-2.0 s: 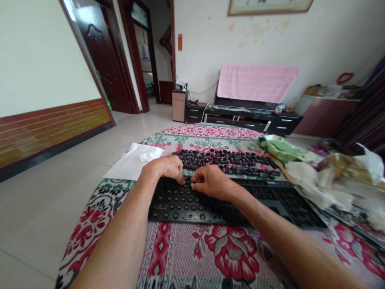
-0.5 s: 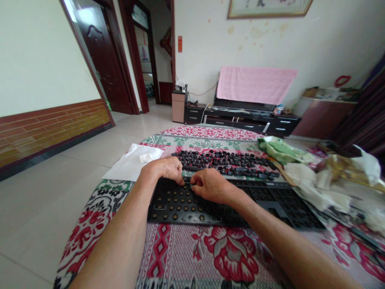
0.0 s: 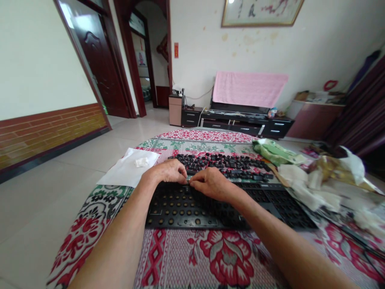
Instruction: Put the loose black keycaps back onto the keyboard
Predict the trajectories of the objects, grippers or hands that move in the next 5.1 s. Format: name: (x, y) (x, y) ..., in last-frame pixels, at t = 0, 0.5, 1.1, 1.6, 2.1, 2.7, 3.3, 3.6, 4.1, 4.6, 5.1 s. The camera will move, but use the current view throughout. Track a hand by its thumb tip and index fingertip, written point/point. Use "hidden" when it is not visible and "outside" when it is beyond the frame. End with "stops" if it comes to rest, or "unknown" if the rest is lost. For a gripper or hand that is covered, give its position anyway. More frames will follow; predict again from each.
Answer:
black keycap: hidden hidden (207, 149) (207, 160) (204, 173) (201, 181) (202, 184) (202, 184) (202, 184) (205, 184) (205, 184)
left hand: (186, 183)/(186, 180) (186, 184)/(185, 182) (185, 183)/(185, 182) (185, 184)/(185, 182) (186, 183)/(184, 183) (185, 183)/(184, 182) (202, 183)/(197, 183) stops
right hand: (196, 183)/(193, 188) (212, 152)/(210, 152) (209, 149)/(207, 149) (211, 162)/(206, 158) (209, 175)/(204, 173) (204, 186)/(202, 183) (205, 186)/(202, 183) (205, 187)/(202, 184) (206, 185)/(203, 184) (212, 163)/(208, 165) (213, 154)/(212, 155)

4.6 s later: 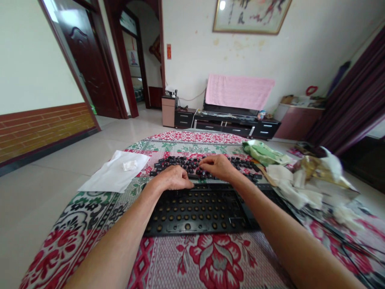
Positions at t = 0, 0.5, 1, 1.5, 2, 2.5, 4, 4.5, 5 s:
black keycap: hidden hidden (202, 156) (202, 153) (202, 175) (200, 181) (194, 185) stops
right hand: (203, 165)/(199, 166) (204, 155)/(203, 156) (202, 157)/(204, 157) (203, 154)/(202, 155) (206, 179)/(201, 174) (205, 183)/(200, 181) (201, 184)/(196, 188) (204, 185)/(196, 189) (204, 185)/(198, 186)

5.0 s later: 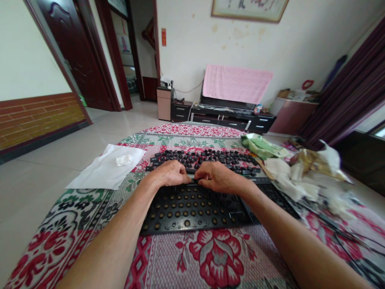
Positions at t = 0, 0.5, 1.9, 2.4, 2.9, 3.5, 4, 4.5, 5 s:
left hand: (191, 180)/(184, 181) (191, 181)/(184, 181) (192, 180)/(185, 181) (195, 183)/(189, 181) (195, 183)/(189, 181) (196, 183)/(190, 183) (196, 183)/(190, 183) (194, 184)/(190, 183) (179, 159)/(179, 162)
right hand: (203, 181)/(197, 182) (208, 177)/(197, 179) (203, 182)/(195, 183) (201, 185)/(197, 181) (200, 181)/(196, 181) (201, 182)/(198, 183) (200, 182)/(200, 183) (201, 183)/(199, 183) (198, 152)/(195, 151)

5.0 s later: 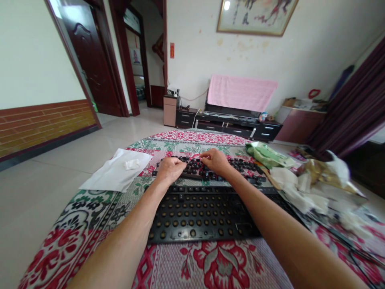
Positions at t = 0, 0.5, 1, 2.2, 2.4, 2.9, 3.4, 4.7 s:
black keycap: hidden hidden hidden hidden hidden (208, 158) (207, 161) (218, 175)
left hand: (185, 165)/(184, 168) (182, 161)/(182, 164) (183, 161)/(183, 164) (187, 164)/(189, 163) (190, 167)/(194, 168) (190, 164)/(192, 166) (195, 166)/(197, 166) (214, 173)/(212, 179)
right hand: (203, 159)/(200, 157) (195, 159)/(194, 158) (195, 159)/(193, 158) (213, 151)/(212, 153) (217, 153)/(214, 153) (212, 157)/(209, 157) (210, 160)/(206, 160) (219, 170)/(217, 174)

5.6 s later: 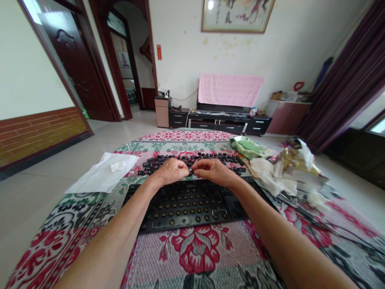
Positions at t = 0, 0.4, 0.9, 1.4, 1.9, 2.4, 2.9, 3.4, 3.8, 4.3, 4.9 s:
black keycap: (191, 171) (190, 177) (190, 181) (190, 182) (190, 182) (190, 183) (189, 182) (190, 183) (190, 182) (190, 183) (193, 181)
left hand: (187, 172)/(188, 177) (186, 177)/(187, 181) (186, 179)/(188, 181) (188, 182)/(188, 182) (186, 181)/(188, 182) (187, 183)/(188, 183) (187, 182)/(188, 183) (186, 182)/(189, 183) (186, 181)/(187, 182) (187, 182)/(190, 181) (187, 180)/(187, 187)
right hand: (195, 173)/(191, 171) (195, 180)/(191, 181) (195, 183)/(191, 184) (195, 183)/(192, 184) (193, 181)/(192, 184) (193, 182)/(192, 183) (193, 181)/(192, 184) (193, 181)/(191, 183) (193, 181)/(192, 183) (196, 183)/(193, 181) (201, 185)/(195, 181)

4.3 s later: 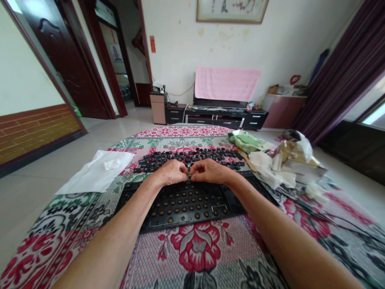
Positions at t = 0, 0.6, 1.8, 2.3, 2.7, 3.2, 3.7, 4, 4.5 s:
black keycap: hidden hidden (197, 149) (195, 149) (194, 160) (194, 167) (193, 176) stops
left hand: (186, 178)/(188, 177) (185, 176)/(185, 183) (183, 156)/(183, 160) (184, 155)/(185, 160) (192, 164)/(193, 165) (193, 167)/(191, 171) (189, 168)/(188, 172) (190, 172)/(190, 175) (190, 176)/(189, 177)
right hand: (194, 179)/(191, 177) (200, 181)/(194, 177) (198, 147)/(197, 147) (197, 149)/(194, 148) (199, 165)/(193, 160) (197, 168)/(192, 168) (197, 177)/(194, 177) stops

